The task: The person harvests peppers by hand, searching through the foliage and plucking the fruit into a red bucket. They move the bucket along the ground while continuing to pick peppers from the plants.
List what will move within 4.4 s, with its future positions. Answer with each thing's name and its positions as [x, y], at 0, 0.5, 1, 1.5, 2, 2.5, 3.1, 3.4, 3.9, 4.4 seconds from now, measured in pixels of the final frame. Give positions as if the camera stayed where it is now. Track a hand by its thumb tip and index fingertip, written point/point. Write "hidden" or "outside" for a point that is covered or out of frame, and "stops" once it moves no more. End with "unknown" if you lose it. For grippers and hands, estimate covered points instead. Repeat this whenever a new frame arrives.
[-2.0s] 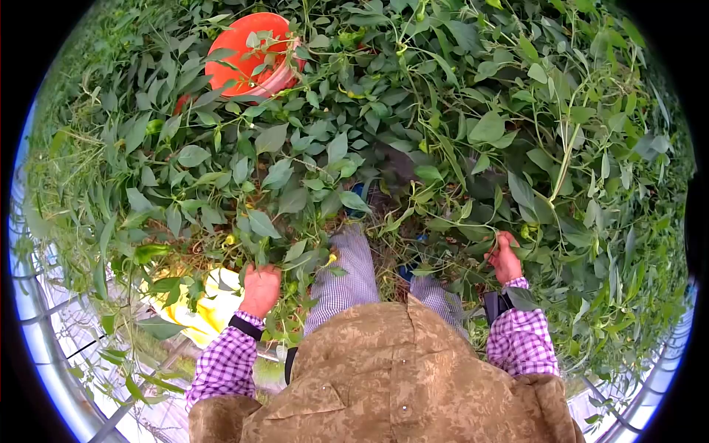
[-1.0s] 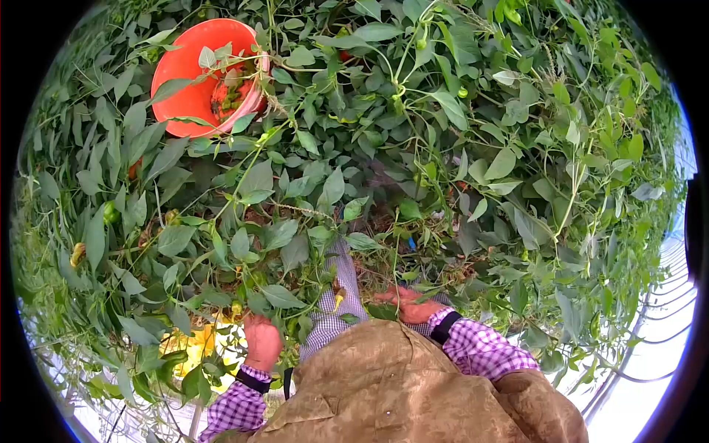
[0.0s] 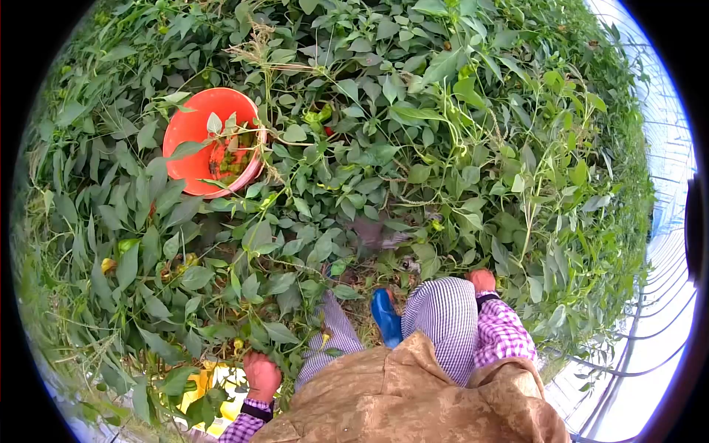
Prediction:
long curved green pepper: hidden hidden hidden hidden hidden [454, 143] [217, 94] hidden hidden hidden
left hand: [274, 363]/[271, 352] [276, 363]/[273, 358] [321, 371]/[325, 358] [332, 352]/[323, 339] [330, 348]/[320, 336] [328, 336]/[319, 321] [323, 338]/[312, 322] [340, 274]/[333, 258] [281, 228]/[253, 204] [290, 247]/[278, 236]
right hand: [468, 272]/[473, 277] [467, 291]/[468, 290] [449, 152]/[447, 151] [450, 166]/[447, 164] [433, 148]/[431, 146] [471, 116]/[463, 118] [289, 58]/[279, 67] [354, 122]/[351, 130] [310, 194]/[285, 179] [344, 106]/[338, 93]

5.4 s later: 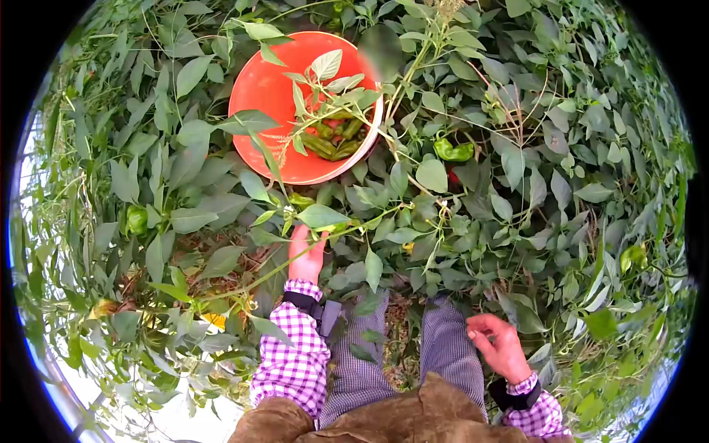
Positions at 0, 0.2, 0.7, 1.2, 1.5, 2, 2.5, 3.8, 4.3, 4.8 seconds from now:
small yellow-green pepper: [301, 202] [308, 208] [307, 263] [291, 232] hidden hidden hidden hidden hidden hidden
wrinkled green pepper: [454, 152] [454, 152] [454, 152] [446, 149] [457, 158] [476, 176] hidden hidden hidden hidden
left hand: [305, 219]/[305, 216] [291, 220]/[293, 218] [287, 243]/[292, 234] [257, 237]/[269, 215] [264, 265]/[271, 246] [327, 320]/[337, 307] [337, 279]/[315, 241] [353, 288]/[350, 270] [354, 289]/[351, 271] [350, 299]/[349, 280]
right hand: [473, 332]/[473, 321] [454, 326]/[454, 315] [412, 302]/[411, 290] [460, 155]/[461, 144] [434, 147]/[454, 133] [467, 138]/[463, 152] [405, 116]/[405, 116] [430, 145]/[434, 132] [434, 145]/[432, 137] [457, 125]/[456, 125]

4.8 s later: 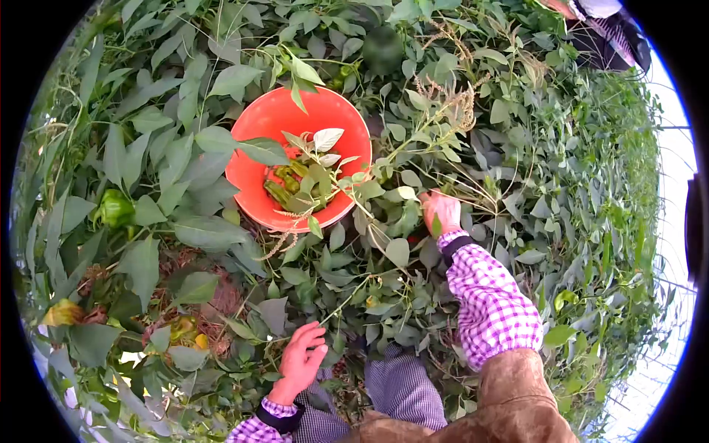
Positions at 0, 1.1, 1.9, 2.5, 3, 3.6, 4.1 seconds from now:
tall weed with tan seed heads: [441, 116] [420, 142] [438, 119] [373, 101] [267, 273] [239, 293] [261, 262]
forked pepper plant branch: hidden [443, 223] [436, 223] [431, 200] [420, 189] stops
left hand: [325, 346]/[323, 328] [397, 231]/[404, 210] [427, 221]/[412, 242] [347, 215]/[354, 179] [324, 277]/[325, 269] [318, 310]/[319, 312] [398, 267]/[402, 255]
right hand: [425, 201]/[424, 201] [424, 235]/[420, 230] [425, 229]/[424, 224] [426, 226]/[425, 219] [414, 214]/[422, 205] [411, 209]/[419, 201] [408, 209]/[413, 204]

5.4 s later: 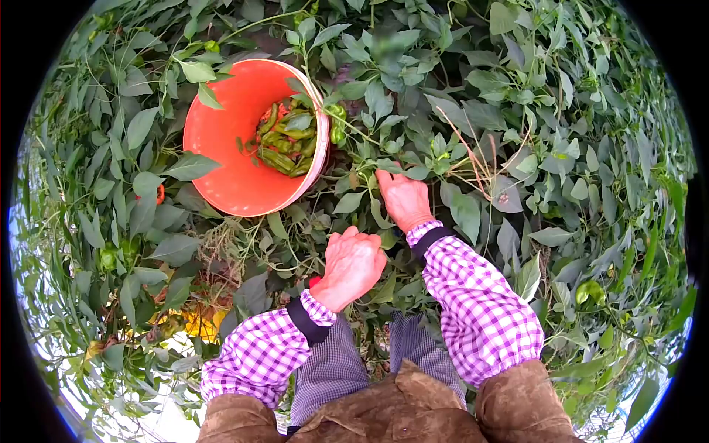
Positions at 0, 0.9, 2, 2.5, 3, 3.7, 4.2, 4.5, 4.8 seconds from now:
red pepper: [316, 282] [206, 138] stops
forked pepper plant branch: [382, 158] [376, 162] hidden hidden hidden [333, 113] [344, 122] [340, 137] [343, 137]
left hand: [380, 256]/[370, 260] [176, 262]/[182, 241] outside unknown
right hand: [391, 181]/[386, 169] [401, 218]/[394, 194] outside unknown

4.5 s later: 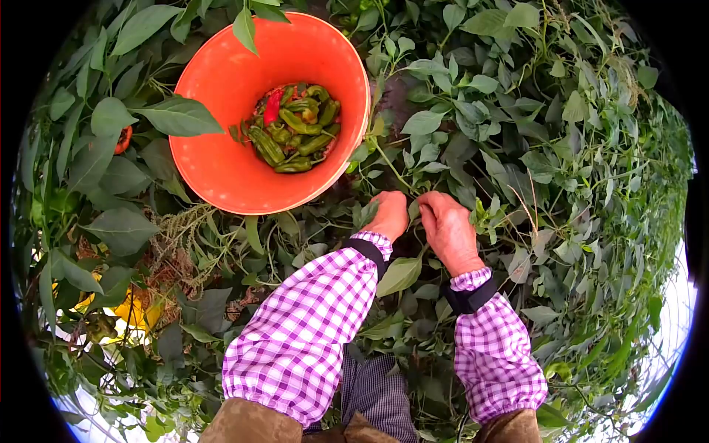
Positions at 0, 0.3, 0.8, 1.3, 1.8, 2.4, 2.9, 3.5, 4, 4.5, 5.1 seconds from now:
large light green pepper: hidden [401, 196] [397, 183] [382, 186] [389, 186] [446, 160] [271, 138] stops
long twisted light green pepper: hidden hidden hidden hidden hidden hidden hidden [381, 230] [382, 230] [342, 167] [267, 108]
forked pepper plant branch: [414, 193] [416, 193] [422, 189] [413, 214] [421, 200] [431, 198] [440, 195] [441, 197] [443, 214] [445, 214] [439, 214]
left hand: [396, 212]/[391, 208] [393, 199]/[395, 205] [386, 217]/[394, 218] [383, 214]/[388, 220] [393, 225]/[396, 231] [397, 205]/[387, 210] [317, 205]/[320, 199] [369, 244]/[369, 237] [367, 245]/[367, 241] [229, 141]/[233, 139] [374, 215]/[372, 205]
right hand: [425, 205]/[425, 200] [427, 207]/[425, 199] [423, 199]/[429, 196] [401, 233]/[404, 231] [405, 236]/[409, 233] [420, 212]/[424, 205] [420, 234]/[428, 229] [421, 232]/[421, 214] [391, 252]/[397, 251] [392, 245]/[400, 241] [393, 252]/[395, 244]

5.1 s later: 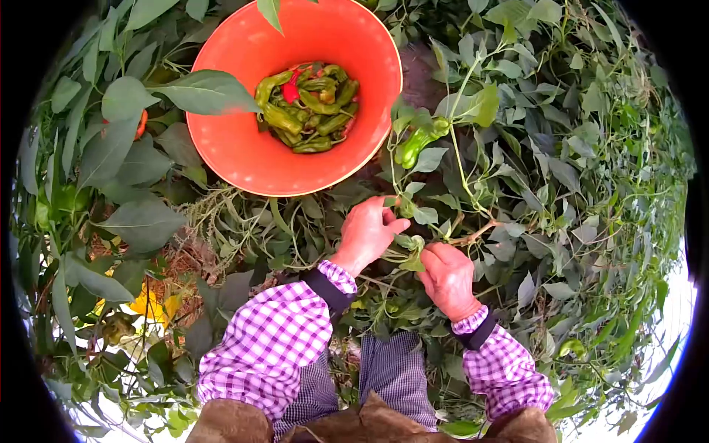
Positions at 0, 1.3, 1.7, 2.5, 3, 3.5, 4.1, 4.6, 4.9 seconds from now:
short green pepper: [403, 206] [209, 77] hidden hidden hidden hidden hidden hidden hidden
green pepper with brownish tip: hidden hidden hidden hidden hidden [341, 266] [322, 181] [358, 77] [358, 77]
forked pepper plant branch: [471, 227] [502, 222] [495, 225] [469, 218] [451, 217] [458, 228] [455, 228] [462, 180] [462, 180]
left hand: [399, 218]/[397, 206] [175, 162]/[165, 104] [384, 225]/[398, 215] [400, 245]/[398, 242] [389, 245]/[392, 236] [388, 257]/[390, 233] [414, 231]/[408, 221] [428, 289]/[430, 280] [382, 286]/[385, 279]
right hand: [419, 262]/[422, 254] [459, 251]/[460, 244] [459, 255]/[458, 248] [431, 256]/[437, 230] [427, 246]/[427, 237] [431, 262]/[435, 257] [436, 256]/[437, 251] [447, 315]/[450, 307] [481, 331]/[483, 317]

